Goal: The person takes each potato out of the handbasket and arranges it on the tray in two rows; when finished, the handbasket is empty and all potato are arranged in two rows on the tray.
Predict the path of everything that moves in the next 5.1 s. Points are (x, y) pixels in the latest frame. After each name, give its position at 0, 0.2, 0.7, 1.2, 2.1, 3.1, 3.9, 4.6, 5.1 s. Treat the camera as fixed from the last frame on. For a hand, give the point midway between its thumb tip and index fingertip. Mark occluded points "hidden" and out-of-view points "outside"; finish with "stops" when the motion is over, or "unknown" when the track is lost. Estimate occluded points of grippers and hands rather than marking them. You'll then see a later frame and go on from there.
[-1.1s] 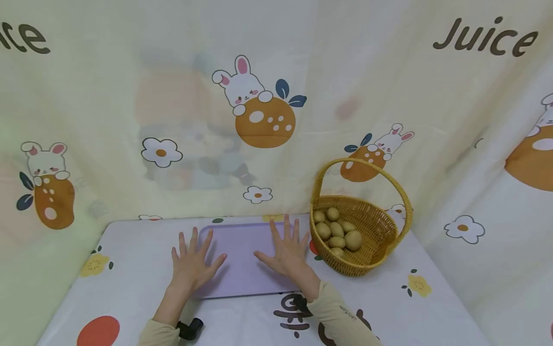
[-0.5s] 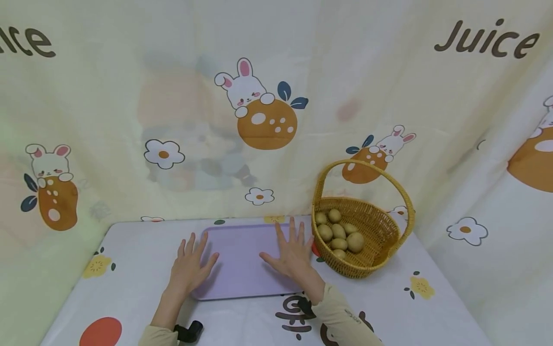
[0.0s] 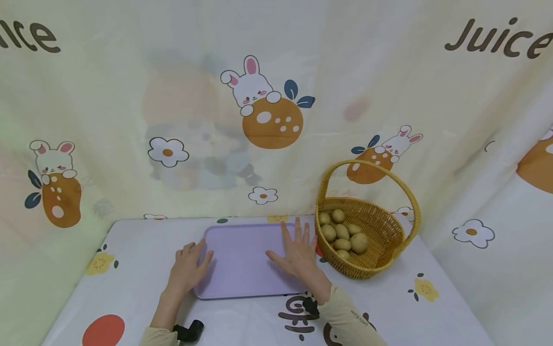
large round potato: (359, 243) (359, 243) (359, 243) (358, 243) (358, 242) (331, 224) (253, 224) (222, 239) (220, 239)
right hand: (284, 234) (287, 233) (297, 222) (340, 208) (367, 233) (339, 216) (264, 217) (232, 232) (230, 232)

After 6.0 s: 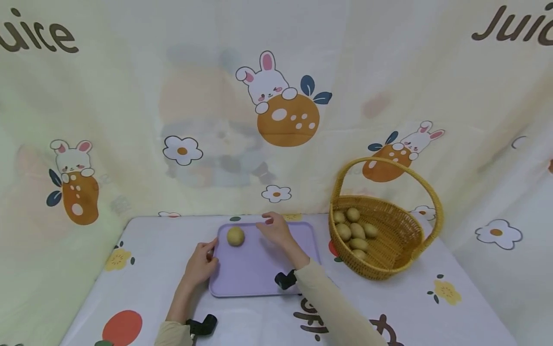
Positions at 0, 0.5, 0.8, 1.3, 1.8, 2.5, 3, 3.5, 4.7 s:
small oval potato: (358, 244) (357, 244) (356, 244) (356, 244) (358, 240) (324, 214) (270, 226) (254, 237) (252, 238)
right hand: (270, 218) (322, 201) (348, 207) (363, 239) (365, 233) (333, 207) (281, 219) (265, 229) (273, 228)

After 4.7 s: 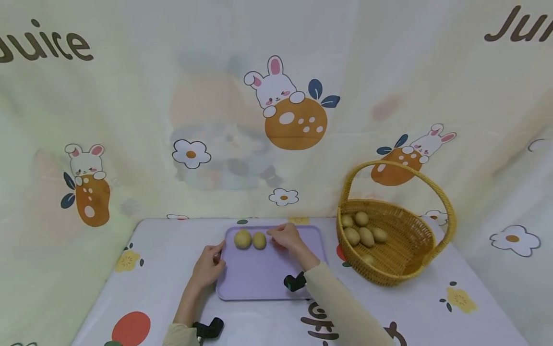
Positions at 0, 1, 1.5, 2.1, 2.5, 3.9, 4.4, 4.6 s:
small round potato: (367, 259) (367, 259) (367, 259) (368, 255) (361, 244) (281, 233) (272, 240) (272, 240)
right hand: (280, 231) (370, 229) (373, 248) (373, 248) (369, 235) (292, 228) (283, 233) (283, 233)

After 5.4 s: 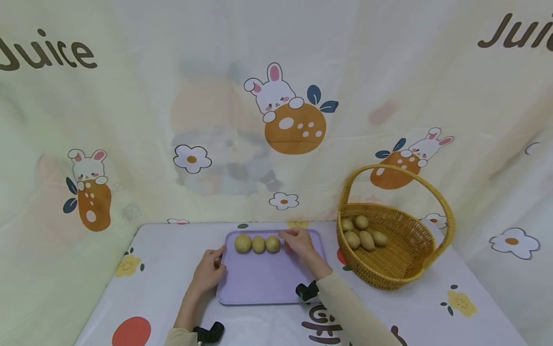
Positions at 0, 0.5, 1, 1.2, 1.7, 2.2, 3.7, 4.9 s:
small yellow potato: (379, 238) (379, 238) (379, 238) (379, 238) (380, 237) (380, 241) (332, 218) (289, 243)
right hand: (290, 232) (315, 214) (366, 208) (383, 219) (386, 229) (387, 235) (339, 213) (296, 236)

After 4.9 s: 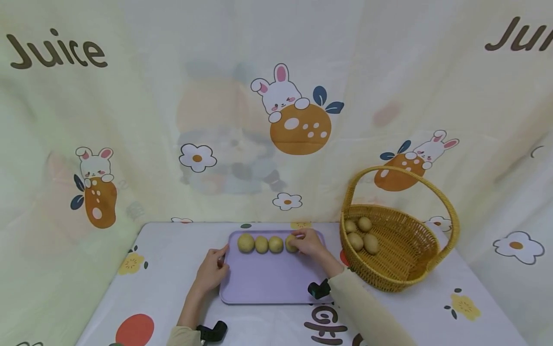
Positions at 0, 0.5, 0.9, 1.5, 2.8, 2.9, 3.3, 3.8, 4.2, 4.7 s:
large oblong potato: (371, 243) (371, 243) (371, 243) (371, 243) (371, 242) (370, 240) (362, 231) (342, 224) (305, 231) (257, 252)
right hand: (299, 237) (302, 234) (320, 220) (372, 215) (380, 236) (379, 233) (371, 225) (350, 219) (316, 226) (270, 246)

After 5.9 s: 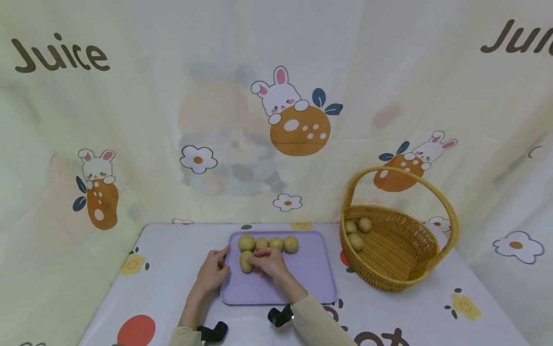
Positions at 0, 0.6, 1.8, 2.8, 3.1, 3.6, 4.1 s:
medium oval potato: (355, 242) (355, 242) (354, 241) (354, 237) (352, 229) (327, 223) (287, 244)
right hand: (261, 255) (289, 240) (365, 234) (364, 233) (364, 223) (339, 220) (299, 238)

